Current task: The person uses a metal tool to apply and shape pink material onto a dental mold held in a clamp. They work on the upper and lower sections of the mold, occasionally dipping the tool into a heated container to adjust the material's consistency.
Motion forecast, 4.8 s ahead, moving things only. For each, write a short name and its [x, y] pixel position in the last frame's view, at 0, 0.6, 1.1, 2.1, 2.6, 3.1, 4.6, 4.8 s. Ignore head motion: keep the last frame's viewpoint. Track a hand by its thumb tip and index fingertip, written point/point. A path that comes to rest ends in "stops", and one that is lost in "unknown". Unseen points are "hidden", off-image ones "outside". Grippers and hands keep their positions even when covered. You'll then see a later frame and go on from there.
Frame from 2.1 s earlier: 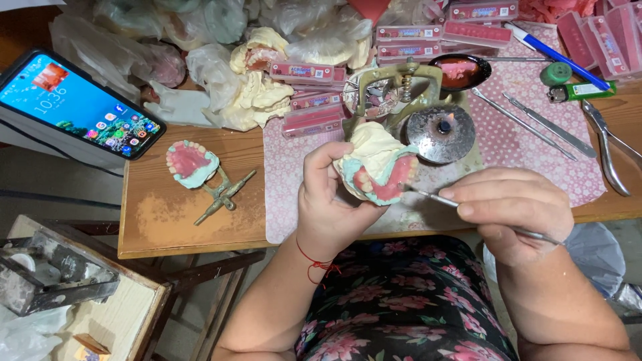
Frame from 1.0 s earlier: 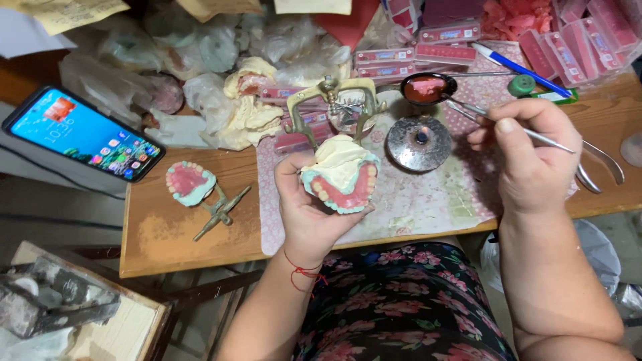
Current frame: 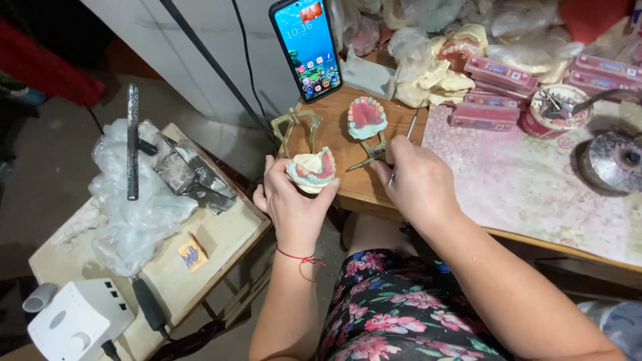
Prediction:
upper denture mold on brass T-shaped arm: [368, 128] [440, 163] [578, 233] outside outside outside [615, 154] [613, 154]
slim metal wax spatula: [403, 146] [532, 131] [587, 153] outside outside outside outside outside
left hand: [338, 184]/[291, 166] [347, 198]/[277, 171] [503, 258]/[499, 218] [587, 260]/[573, 216] [581, 192]/[561, 166] [630, 110]/[626, 122] [611, 116]/[603, 141] [610, 115]/[604, 140]
right hand: [377, 165]/[395, 162] [476, 155]/[507, 150] [565, 178]/[581, 179] outside outside outside outside outside

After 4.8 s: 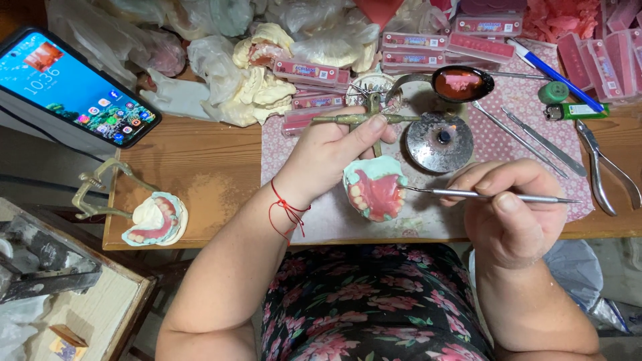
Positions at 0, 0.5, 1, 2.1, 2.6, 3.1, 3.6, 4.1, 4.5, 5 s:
upper denture mold on brass T-shaped arm: [374, 172] [374, 172] [374, 174] [375, 176] [376, 176] [377, 175] [374, 179] [390, 159] [374, 176] [370, 186]
slim metal wax spatula: [490, 195] [490, 196] [483, 200] [476, 203] [477, 215] [511, 209] [527, 142] [534, 143] [526, 143] [527, 143]
left hand: [380, 120]/[392, 141] [378, 121]/[393, 139] [380, 123]/[393, 142] [382, 126]/[392, 146] [384, 124]/[394, 146] [381, 124]/[395, 142] [376, 127]/[390, 126] [375, 172]/[361, 146] [374, 209]/[353, 210] [374, 217]/[350, 223]
right hand: [499, 198]/[483, 191] [505, 196]/[480, 189] [497, 207]/[475, 194] [484, 207]/[459, 198] [483, 216]/[455, 209] [527, 212]/[493, 202] [548, 129]/[515, 133] [554, 127]/[520, 133] [550, 128]/[516, 133] [547, 130]/[517, 135]

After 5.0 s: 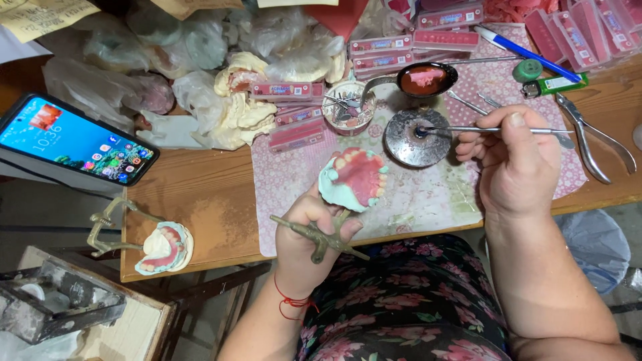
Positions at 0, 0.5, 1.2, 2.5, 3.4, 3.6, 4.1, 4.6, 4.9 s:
slim metal wax spatula: [496, 129] [513, 96] [476, 152] [496, 130] stops
left hand: [355, 222]/[332, 230] [358, 209]/[332, 210] [364, 211]/[342, 211] [358, 210]/[339, 205] [361, 210]/[341, 202] stops
right hand: [510, 114]/[486, 123] [521, 81]/[503, 87] [487, 143]/[468, 145] [503, 118]/[490, 122] stops

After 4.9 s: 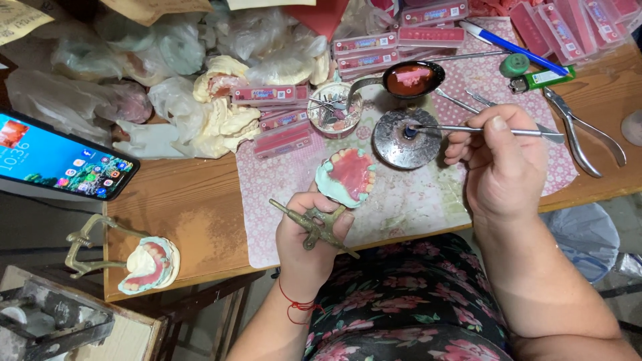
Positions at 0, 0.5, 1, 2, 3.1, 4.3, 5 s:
slim metal wax spatula: [487, 130] [466, 182] [439, 198] [459, 176] [444, 179] [491, 96] [448, 171]
right hand: [493, 118]/[479, 122] [469, 185]/[441, 176] [439, 204]/[416, 198] [465, 180]/[446, 175] [451, 181]/[434, 175] [492, 82]/[476, 85] [452, 171]/[434, 167]

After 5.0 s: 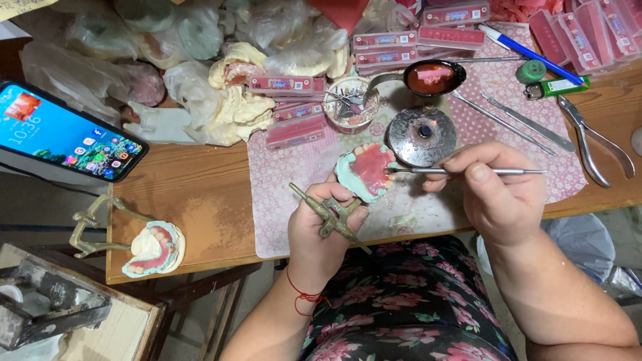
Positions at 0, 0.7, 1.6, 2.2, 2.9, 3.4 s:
slim metal wax spatula: [465, 170] [522, 107] [459, 157] [458, 164] [458, 184] [447, 213]
right hand: [470, 170]/[451, 166] [534, 91]/[514, 94] [471, 152]/[452, 152] [463, 160]/[445, 157] [469, 186]/[446, 181] [452, 223]/[431, 212]

